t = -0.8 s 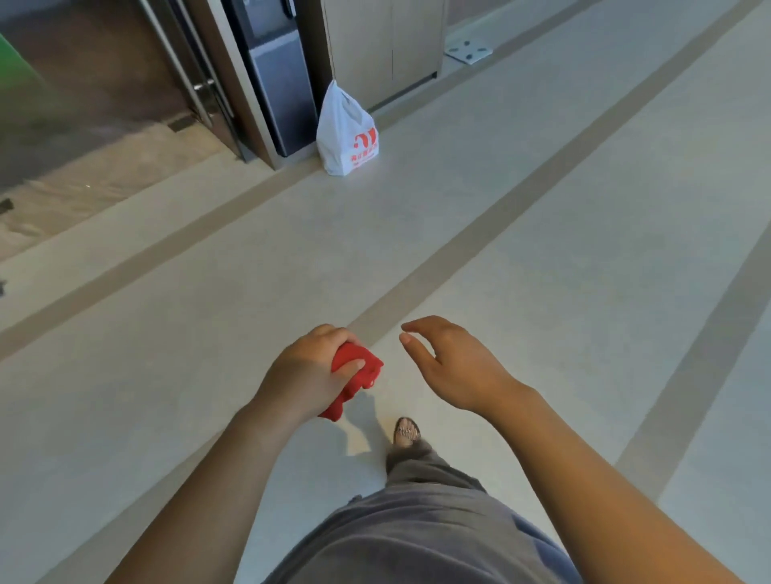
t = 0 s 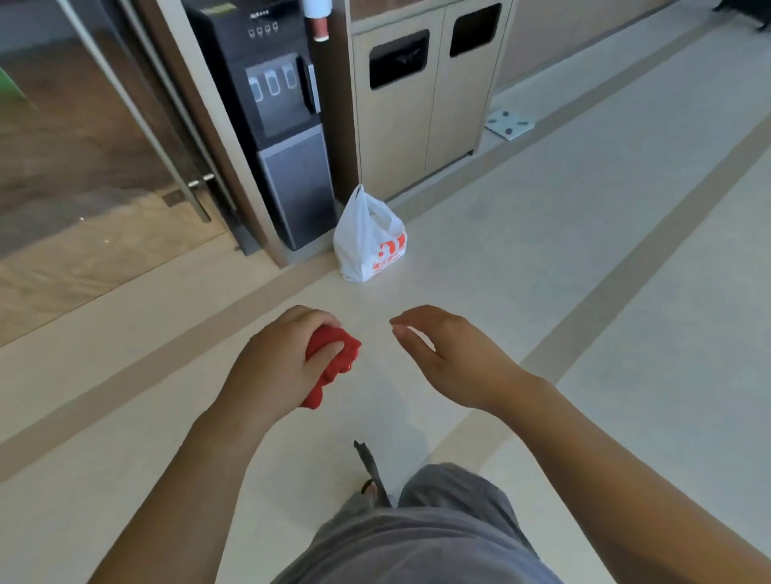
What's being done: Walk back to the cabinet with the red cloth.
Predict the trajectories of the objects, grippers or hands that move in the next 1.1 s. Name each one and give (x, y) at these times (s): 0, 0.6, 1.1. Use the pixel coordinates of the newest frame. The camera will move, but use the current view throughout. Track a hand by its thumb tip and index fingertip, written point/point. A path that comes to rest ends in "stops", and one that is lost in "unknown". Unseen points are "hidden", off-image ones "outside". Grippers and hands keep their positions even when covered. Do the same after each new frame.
red cloth: (330, 359) (406, 116) (390, 54)
left hand: (339, 341)/(340, 325) (416, 106)/(411, 103) (396, 43)/(393, 45)
right hand: (398, 327)/(389, 323) (434, 87)/(425, 103) (409, 24)/(402, 37)

